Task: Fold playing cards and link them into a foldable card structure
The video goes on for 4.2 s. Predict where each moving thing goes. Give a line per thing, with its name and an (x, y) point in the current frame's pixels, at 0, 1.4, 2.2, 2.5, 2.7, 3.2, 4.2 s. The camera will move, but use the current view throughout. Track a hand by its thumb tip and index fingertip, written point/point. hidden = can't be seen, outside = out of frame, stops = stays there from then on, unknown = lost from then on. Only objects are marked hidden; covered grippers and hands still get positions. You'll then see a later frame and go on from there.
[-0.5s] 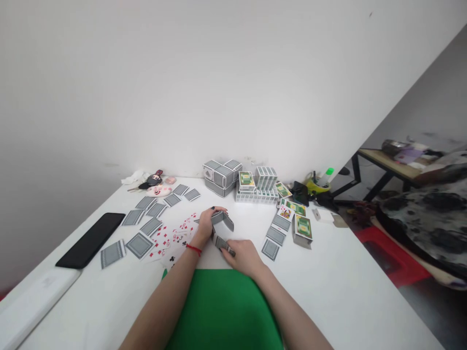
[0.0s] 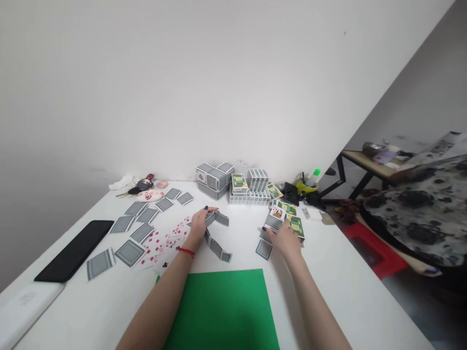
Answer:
chain of folded, linked playing cards: (210, 239) (211, 240) (212, 242) (215, 239) (215, 236) (216, 232) (221, 230)
gray-backed playing card: (268, 235) (244, 228) (248, 230) (245, 235) (244, 240) (246, 241) (257, 231)
gray-backed playing card: hidden (202, 196) (185, 220) (178, 230) stops
red-suited playing card: (277, 213) (217, 208) hidden hidden hidden hidden hidden
left hand: (207, 210)/(218, 212) (211, 203)/(217, 195) (210, 244)/(220, 228) (217, 241)/(215, 248) (215, 237)/(212, 246) (214, 231)/(212, 239) (227, 219)/(221, 226)
right hand: (268, 229)/(286, 222) (235, 236)/(237, 220) (243, 242)/(244, 218) (246, 243)/(243, 232) (252, 237)/(241, 236) (252, 235)/(244, 236) (261, 226)/(254, 223)

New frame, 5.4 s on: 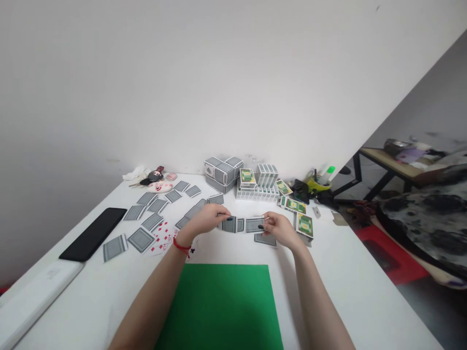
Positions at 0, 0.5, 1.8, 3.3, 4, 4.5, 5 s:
chain of folded, linked playing cards: (225, 223) (225, 223) (224, 222) (218, 225) (227, 218) (233, 217) (227, 222)
gray-backed playing card: (255, 225) (257, 223) (254, 222) (257, 221) (257, 216) (266, 213) (267, 214)
left hand: (228, 216)/(231, 220) (228, 216)/(231, 220) (225, 214)/(230, 217) (209, 204)/(214, 209) (215, 212)/(216, 217) (212, 211)/(214, 215) (214, 206)/(220, 207)
right hand: (260, 227)/(262, 223) (261, 224)/(261, 221) (259, 223)/(259, 219) (262, 221)/(261, 221) (261, 212)/(260, 218) (270, 209)/(270, 215) (270, 210)/(270, 215)

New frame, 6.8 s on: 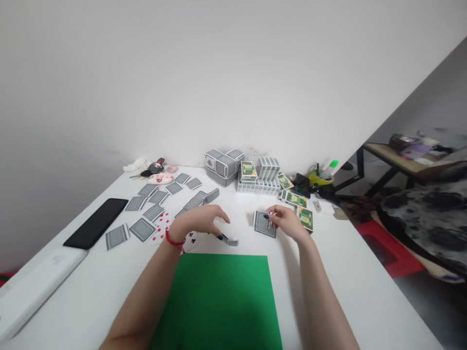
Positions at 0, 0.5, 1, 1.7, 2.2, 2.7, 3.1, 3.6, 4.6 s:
chain of folded, linked playing cards: (219, 231) (225, 219) (225, 217) (228, 214) (227, 219) (226, 217) (225, 214) (220, 208) (217, 208)
gray-backed playing card: (263, 223) (259, 220) (256, 219) (252, 218) (245, 226) (242, 222) (242, 221) (238, 223) (233, 222)
left hand: (222, 234)/(229, 224) (228, 218)/(226, 223) (228, 214)/(226, 220) (229, 211)/(228, 219) (230, 217)/(232, 222) (232, 220)/(227, 224) (230, 225)/(227, 213) (230, 223)/(225, 221) (230, 228)/(230, 223)
right hand: (269, 217)/(266, 215) (262, 215)/(262, 214) (260, 214)/(258, 215) (257, 214)/(255, 215) (247, 224)/(249, 226) (244, 223)/(240, 221) (244, 226)/(240, 224) (241, 224)/(236, 224) (267, 232)/(266, 218)

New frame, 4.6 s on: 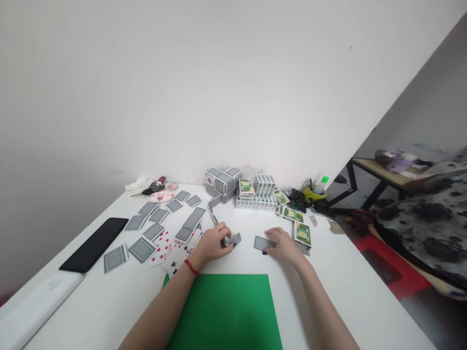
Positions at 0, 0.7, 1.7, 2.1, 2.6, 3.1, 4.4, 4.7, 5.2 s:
chain of folded, linked playing cards: (217, 225) (217, 237) (219, 212) (219, 212) (219, 212) (219, 212) (216, 230) stops
gray-backed playing card: (233, 239) (231, 249) (232, 250) (232, 250) (232, 250) (232, 250) (226, 237) stops
gray-backed playing card: (263, 244) (261, 247) (252, 241) (263, 245) (263, 245) hidden hidden hidden hidden
gray-backed playing card: (185, 232) (185, 232) (227, 232) (230, 230) (247, 234) (271, 243) (245, 230) stops
gray-backed playing card: (196, 217) (196, 217) (242, 224) (263, 229) (259, 219) (269, 232) (257, 221) stops
left hand: (230, 245)/(230, 240) (218, 241)/(221, 236) (228, 242)/(233, 219) (232, 239)/(236, 219) (244, 228)/(244, 223) (263, 251)/(264, 240) (218, 234)/(220, 235) stops
right hand: (267, 249)/(265, 234) (265, 243)/(264, 241) (243, 222)/(245, 231) (271, 226)/(278, 220) (264, 223)/(266, 229) (273, 223)/(273, 226) (253, 230)/(255, 231) (254, 230)/(258, 233) (250, 232)/(253, 232)

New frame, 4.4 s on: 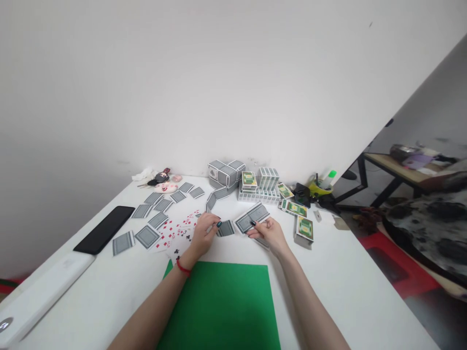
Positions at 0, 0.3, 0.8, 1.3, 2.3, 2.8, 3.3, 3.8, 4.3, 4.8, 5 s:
chain of folded, linked playing cards: (215, 220) (215, 219) (214, 219) (217, 221) (219, 209) stops
gray-backed playing card: (226, 227) (225, 226) (225, 226) (225, 240) hidden hidden (227, 240) stops
gray-backed playing card: (246, 222) (246, 221) (244, 221) (242, 233) (234, 227) (233, 228) (226, 214) (228, 214) (225, 222) (223, 227) (223, 227)
gray-backed playing card: (258, 214) (259, 214) (257, 215) (246, 216) (250, 223) (253, 222) (253, 217) (251, 217) (250, 226) (246, 231) (246, 232)
left hand: (219, 224)/(221, 226) (217, 223)/(220, 225) (218, 222)/(221, 225) (223, 226)/(227, 223) (237, 240)/(239, 215) (236, 241)/(238, 220) (226, 214)/(228, 216) (228, 214)/(230, 218) (230, 220)/(231, 221) (225, 215)/(228, 216) (224, 215)/(229, 216)
right hand: (253, 222)/(255, 223) (254, 222)/(259, 226) (251, 224)/(253, 224) (249, 226)/(250, 234) (252, 223)/(251, 223) (258, 219)/(258, 219) (257, 220)/(253, 216) (255, 221)/(252, 218) (253, 227)/(250, 231) (251, 235)/(250, 241) (252, 238)/(245, 241)

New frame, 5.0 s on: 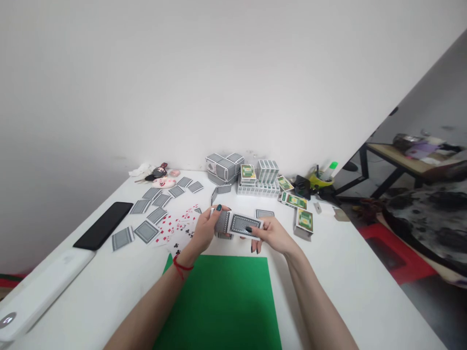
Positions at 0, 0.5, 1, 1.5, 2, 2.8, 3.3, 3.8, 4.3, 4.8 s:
gray-backed playing card: (222, 221) (220, 223) (222, 220) (223, 223) (222, 224) (221, 207) (224, 210) (225, 211) (227, 212) (228, 213)
gray-backed playing card: (244, 226) (244, 227) (249, 219) (250, 220) (246, 224) (248, 219) (248, 219) (250, 220) stops
left hand: (222, 209)/(227, 210) (218, 209)/(228, 212) (219, 207)/(229, 207) (223, 211)/(223, 216) (221, 210)/(225, 212) (216, 207)/(210, 206) (220, 210)/(214, 203) (221, 211)/(220, 199) (225, 212)/(224, 201) (225, 213)/(225, 201)
right hand: (250, 231)/(244, 235) (249, 232)/(243, 235) (251, 221)/(254, 229) (252, 223)/(251, 233) (249, 228)/(248, 236) (250, 221)/(249, 230) (249, 221)/(248, 232) (251, 221)/(249, 231) (253, 221)/(254, 230) (254, 218)/(258, 228)

